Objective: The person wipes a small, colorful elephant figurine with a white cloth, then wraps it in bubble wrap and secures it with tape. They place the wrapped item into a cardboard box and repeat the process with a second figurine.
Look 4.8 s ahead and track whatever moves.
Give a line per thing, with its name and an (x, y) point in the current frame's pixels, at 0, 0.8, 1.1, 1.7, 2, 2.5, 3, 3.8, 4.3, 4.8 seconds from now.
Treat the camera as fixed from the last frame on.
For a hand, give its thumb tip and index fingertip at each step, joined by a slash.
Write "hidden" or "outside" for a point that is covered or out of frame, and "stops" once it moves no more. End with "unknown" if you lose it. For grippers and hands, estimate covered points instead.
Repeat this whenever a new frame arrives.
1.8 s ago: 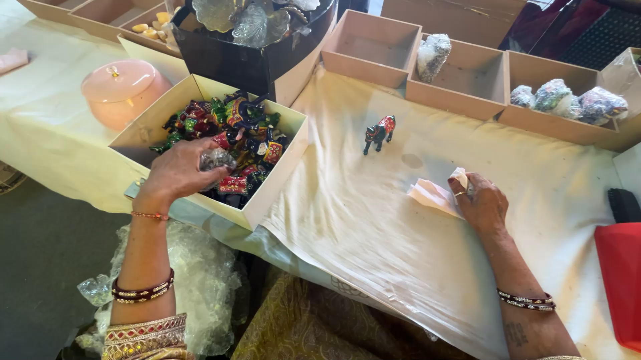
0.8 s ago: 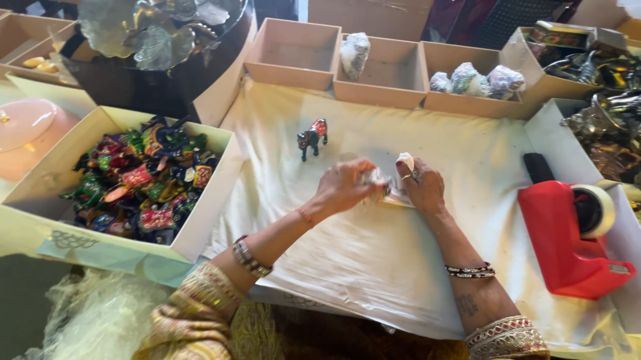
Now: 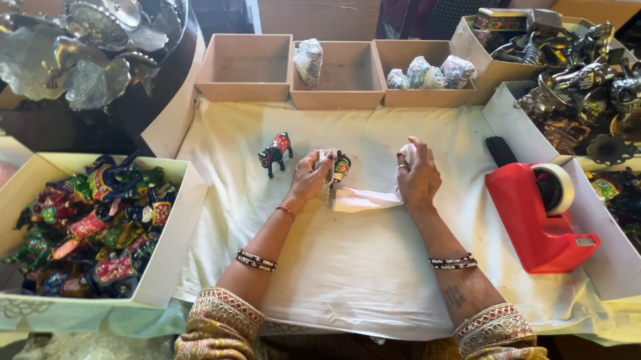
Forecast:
small colorful elephant figurine: (340, 166) (374, 190) (352, 166) (364, 173) (337, 163) (334, 168) (333, 167) (336, 169) (355, 181) (361, 182)
white cloth: (373, 196) (378, 171) (351, 179) (379, 182) (356, 189) (362, 184) (363, 183) (348, 197) (388, 153) (366, 161)
piece of clear bubble wrap: (327, 163) (361, 183) (338, 169) (351, 182) (342, 187) (343, 189) (304, 180) (304, 197) stops
left hand: (333, 159)/(333, 158) (366, 183)/(371, 172) (343, 164)/(350, 161) (365, 188)/(366, 167) (332, 171)/(331, 150) (342, 171)/(329, 155) (347, 189)/(348, 185) (337, 173)/(329, 158) (362, 186)/(346, 163) (357, 186)/(356, 174)
right hand: (401, 153)/(413, 138) (379, 159)/(367, 164) (351, 174)/(355, 154) (388, 156)/(380, 155) (360, 196)/(363, 175) (373, 181)/(373, 167) (370, 185)/(374, 169) (345, 222)/(344, 181) (382, 161)/(386, 149) (369, 165)/(366, 163)

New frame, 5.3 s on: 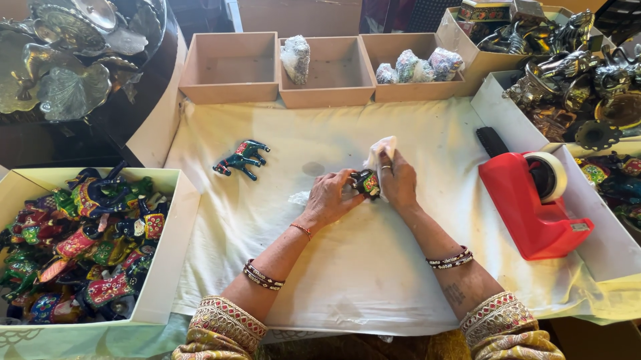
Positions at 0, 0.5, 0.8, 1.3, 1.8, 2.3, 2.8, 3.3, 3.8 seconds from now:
small colorful elephant figurine: (366, 183) (357, 182) (358, 182) (362, 177) (352, 179) (341, 183) (353, 182) (357, 182) (346, 186)
white cloth: (381, 152) (364, 159) (369, 159) (389, 146) (365, 156) (346, 164) (366, 157) (371, 156) (355, 162)
left hand: (363, 200)/(355, 173) (361, 199)/(350, 174) (363, 197)/(351, 172) (359, 186)/(353, 170) (354, 186)/(343, 172) (348, 191)/(344, 180) (353, 187)/(347, 165) (352, 188)/(350, 170) (353, 197)/(345, 178)
right hand: (379, 152)/(379, 154) (367, 159)/(361, 164) (370, 160)/(371, 165) (390, 149)/(387, 152) (365, 161)/(366, 159) (349, 179)/(355, 160) (370, 164)/(374, 153) (371, 168)/(373, 158) (355, 182)/(360, 176)

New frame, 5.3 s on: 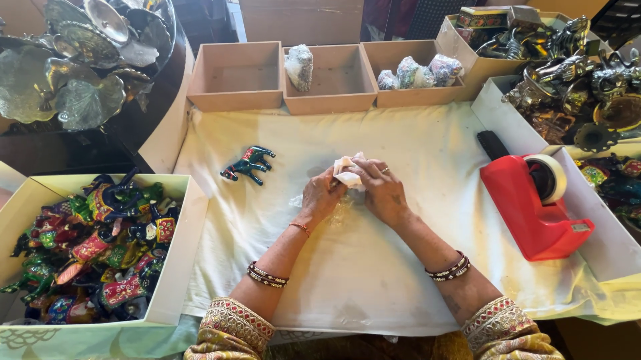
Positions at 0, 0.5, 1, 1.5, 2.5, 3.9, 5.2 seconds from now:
small colorful elephant figurine: hidden (352, 177) (351, 180) (340, 183) (349, 175) (357, 189) (350, 184)
white cloth: (348, 172) (366, 155) (364, 168) (342, 168) (370, 154) (368, 185) (363, 180)
left hand: (348, 183)/(342, 167) (350, 180)/(346, 170) (350, 177)/(345, 170) (348, 183)/(343, 171) (349, 183)/(341, 165) (359, 203)/(349, 153) (361, 200)/(345, 177)
right hand: (370, 189)/(349, 168) (385, 174)/(374, 150) (375, 182)/(372, 168) (362, 180)/(354, 161) (390, 171)/(380, 159) (367, 173)/(366, 169) (374, 184)/(366, 171)

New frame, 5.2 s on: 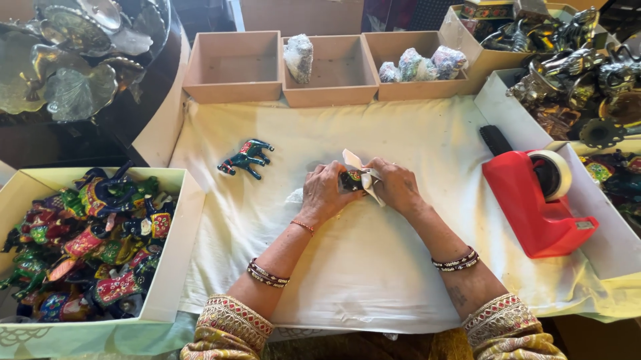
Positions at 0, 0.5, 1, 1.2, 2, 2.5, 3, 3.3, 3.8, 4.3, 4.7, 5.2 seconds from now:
small colorful elephant figurine: (351, 180) (346, 183) (355, 181) (355, 181) (352, 183) (351, 184) (349, 185) (378, 166) (410, 161) stops
white cloth: (365, 176) (354, 181) (448, 143) (446, 141) (461, 155) stops
piece of clear bubble wrap: (294, 197) (294, 197) (294, 197) (294, 197) (294, 197) (294, 197) (294, 197) (294, 197) (341, 196) (353, 174) (359, 177) (353, 185)
left hand: (362, 196)/(346, 173) (354, 190)/(344, 169) (360, 193)/(347, 170) (364, 198)/(349, 165) (351, 175)/(347, 156) (360, 185)/(359, 170) (327, 165)/(325, 151) (338, 174)/(335, 163) (336, 172)/(342, 163) (337, 163)/(330, 147) (339, 168)/(337, 156) (346, 167)/(340, 153)
right hand: (375, 180)/(367, 167) (365, 189)/(352, 165) (445, 154)/(454, 140) (434, 157)/(449, 135) (369, 170)/(361, 141) (362, 192)/(340, 159) (344, 194)/(343, 170) (369, 180)/(372, 154) (356, 174)/(364, 159) (366, 168)/(363, 165) (385, 150)/(381, 152) (369, 160)/(366, 166)

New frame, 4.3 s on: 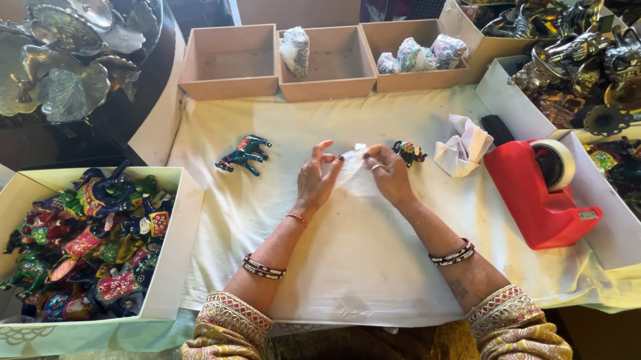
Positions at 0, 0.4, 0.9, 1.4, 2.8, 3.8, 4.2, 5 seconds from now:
small colorful elephant figurine: (409, 153) (409, 153) (409, 153) (409, 153) (409, 153) (409, 153) (404, 149) (349, 168)
piece of clear bubble wrap: (353, 168) (359, 170) (353, 179) (352, 182) (315, 154) (349, 173) (362, 175) (346, 175)
left hand: (337, 157)/(329, 141) (338, 162)/(337, 150) (346, 161)/(340, 147) (343, 159)/(343, 165) (362, 173)/(356, 157) (336, 165)/(332, 148) stops
right hand: (366, 162)/(363, 158) (385, 143)/(381, 145) (369, 153)/(366, 159) (365, 156)/(364, 160) (356, 165)/(349, 158) (359, 176)/(360, 171) (395, 150)/(407, 138) (345, 177)/(349, 155)

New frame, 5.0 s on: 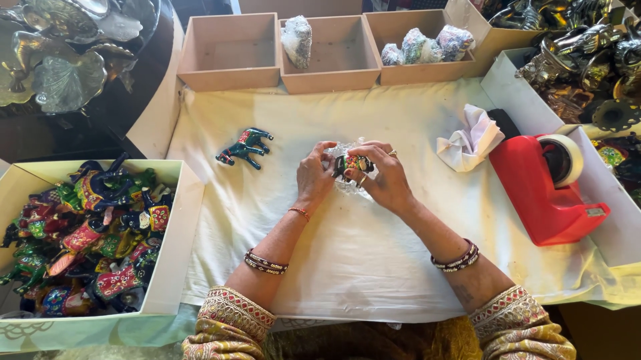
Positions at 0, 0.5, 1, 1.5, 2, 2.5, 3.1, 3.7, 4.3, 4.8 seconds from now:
small colorful elephant figurine: (354, 166) (359, 172) (358, 175) (357, 174) (361, 174) (361, 178) (365, 174) (362, 174) (354, 179) (352, 179)
piece of clear bubble wrap: (349, 172) (349, 166) (355, 165) (352, 166) (356, 168) (360, 168) (362, 172) (358, 169) (348, 169) (349, 171)
left hand: (336, 160)/(333, 145) (333, 156)/(328, 138) (349, 165)/(351, 137) (343, 154)/(326, 155) (355, 167)/(350, 161) (350, 162)/(354, 148) (357, 173)/(361, 161) (355, 173)/(353, 152) (348, 171)/(321, 135) (337, 156)/(335, 157)
right hand: (347, 174)/(352, 152) (355, 172)/(358, 158) (363, 170)/(353, 156) (361, 165)/(356, 157) (363, 170)/(362, 160) (364, 174)/(364, 163) (371, 157)/(386, 144) (368, 161)/(363, 152) (361, 172)/(356, 165) (361, 171)/(355, 166)

